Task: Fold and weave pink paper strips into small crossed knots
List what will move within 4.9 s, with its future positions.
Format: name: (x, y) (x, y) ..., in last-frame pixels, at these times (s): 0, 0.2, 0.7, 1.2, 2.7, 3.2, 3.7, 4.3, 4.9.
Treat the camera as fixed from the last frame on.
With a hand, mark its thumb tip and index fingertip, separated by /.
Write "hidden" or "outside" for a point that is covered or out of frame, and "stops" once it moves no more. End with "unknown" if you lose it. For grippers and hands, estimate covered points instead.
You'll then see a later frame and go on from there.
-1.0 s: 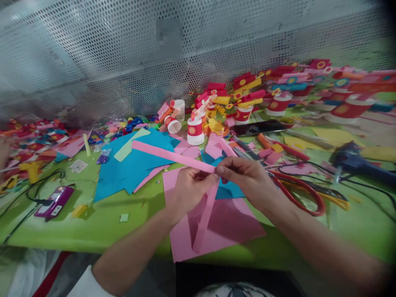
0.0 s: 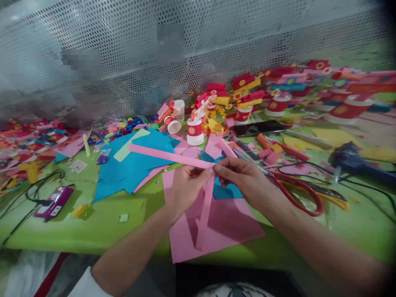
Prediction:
joined pink paper strips: (211, 167) (213, 166) (213, 168) (216, 171) (219, 171) (216, 168) (217, 173) (206, 162) (209, 161)
left hand: (215, 169)/(217, 169) (212, 171)/(218, 171) (212, 167)/(214, 170) (214, 165)/(214, 170) (215, 168)/(215, 174) (211, 165)/(211, 171) (213, 170)/(214, 176) (204, 158)/(201, 167) (208, 161)/(206, 166)
right hand: (213, 167)/(216, 172) (214, 165)/(221, 174) (216, 168)/(224, 177) (217, 170)/(220, 176) (216, 167)/(220, 175) (217, 165)/(221, 172) (214, 170)/(219, 176) (217, 166)/(211, 166) (208, 163)/(213, 170)

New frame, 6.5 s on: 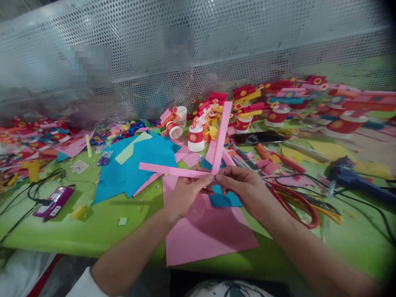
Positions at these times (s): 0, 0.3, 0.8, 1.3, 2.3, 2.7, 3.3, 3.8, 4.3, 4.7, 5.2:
joined pink paper strips: (214, 173) (214, 173) (212, 173) (209, 171) (207, 177) (207, 176) (208, 175) (210, 176) (212, 176) (212, 175) (210, 174)
left hand: (213, 174)/(214, 176) (211, 173)/(213, 176) (210, 172)/(213, 176) (208, 172)/(210, 175) (207, 170)/(208, 174) (207, 169)/(207, 172) (208, 171)/(210, 172) (211, 173)/(211, 173) (212, 173)/(214, 174) (215, 173)/(216, 177) (213, 172)/(214, 172)
right hand: (214, 176)/(216, 179) (213, 176)/(218, 181) (214, 176)/(215, 175) (210, 178)/(212, 174) (211, 177)/(209, 174) (212, 177)/(209, 172) (210, 174)/(212, 177) (213, 173)/(214, 177) (215, 173)/(216, 179) (216, 172)/(217, 178) (212, 172)/(217, 182)

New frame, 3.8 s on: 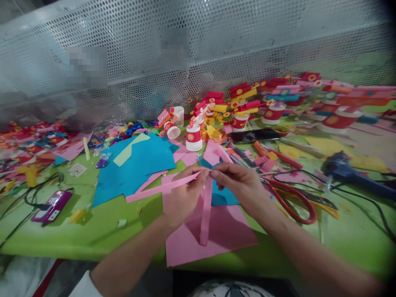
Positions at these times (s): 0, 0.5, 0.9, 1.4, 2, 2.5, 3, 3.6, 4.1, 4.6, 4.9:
left hand: (208, 172)/(209, 172) (210, 172)/(212, 173) (213, 172)/(214, 176) (210, 171)/(212, 171) (216, 175)/(213, 178) (214, 174)/(218, 187) (213, 170)/(213, 182) (215, 177)/(212, 185) (213, 179)/(209, 183) (212, 173)/(209, 181) (209, 172)/(205, 180)

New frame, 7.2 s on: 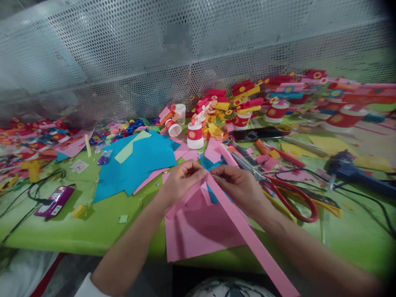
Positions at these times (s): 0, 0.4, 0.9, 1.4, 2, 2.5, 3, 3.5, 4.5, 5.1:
joined pink paper strips: (208, 177) (207, 176) (207, 176) (207, 176) (208, 174) (207, 174) (207, 174) (206, 175) (217, 163) (210, 166)
left hand: (209, 170)/(205, 174) (205, 170)/(202, 174) (209, 171)/(204, 175) (207, 171)/(203, 176) (210, 173)/(209, 173) (207, 173)/(207, 176) (208, 174)/(207, 174) (205, 170)/(204, 176) (202, 174)/(201, 177) (212, 167)/(211, 163)
right hand: (208, 174)/(208, 179) (209, 175)/(205, 180) (208, 176)/(208, 181) (208, 176)/(208, 180) (209, 173)/(211, 179) (208, 174)/(211, 179) (208, 172)/(210, 178) (207, 174)/(208, 179) (220, 164)/(222, 166) (215, 167)/(214, 165)

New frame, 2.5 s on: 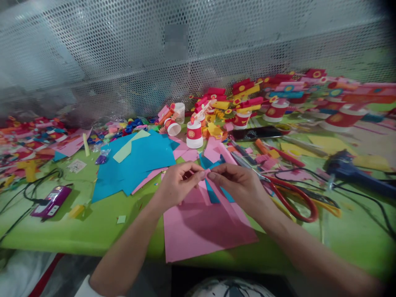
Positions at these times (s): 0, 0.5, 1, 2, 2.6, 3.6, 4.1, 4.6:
joined pink paper strips: (206, 174) (206, 174) (206, 174) (216, 162) (209, 165) stops
left hand: (206, 173)/(207, 176) (207, 174)/(206, 174) (204, 170)/(203, 176) (202, 173)/(200, 177) (211, 167)/(211, 163) (207, 165)/(207, 167) (206, 164)/(206, 165) (205, 168)/(207, 163)
right hand: (207, 173)/(210, 179) (207, 171)/(209, 178) (206, 173)/(207, 179) (219, 163)/(221, 165) (214, 167)/(214, 165) (214, 167)/(215, 168) stops

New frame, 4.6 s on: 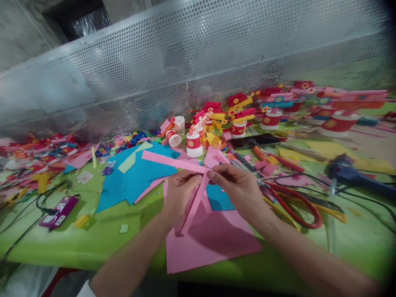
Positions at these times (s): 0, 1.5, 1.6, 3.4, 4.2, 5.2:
joined pink paper strips: (205, 172) (203, 173) (202, 173) (204, 173) (204, 174) (190, 170)
left hand: (203, 174)/(205, 170) (198, 168)/(200, 172) (198, 167)/(199, 172) (202, 171)/(204, 173) (204, 175)/(202, 175) (191, 166)/(189, 171)
right hand: (208, 171)/(209, 174) (201, 183)/(202, 174) (199, 184)/(202, 174) (207, 173)/(207, 171) (204, 175)/(208, 180) (227, 171)/(226, 161)

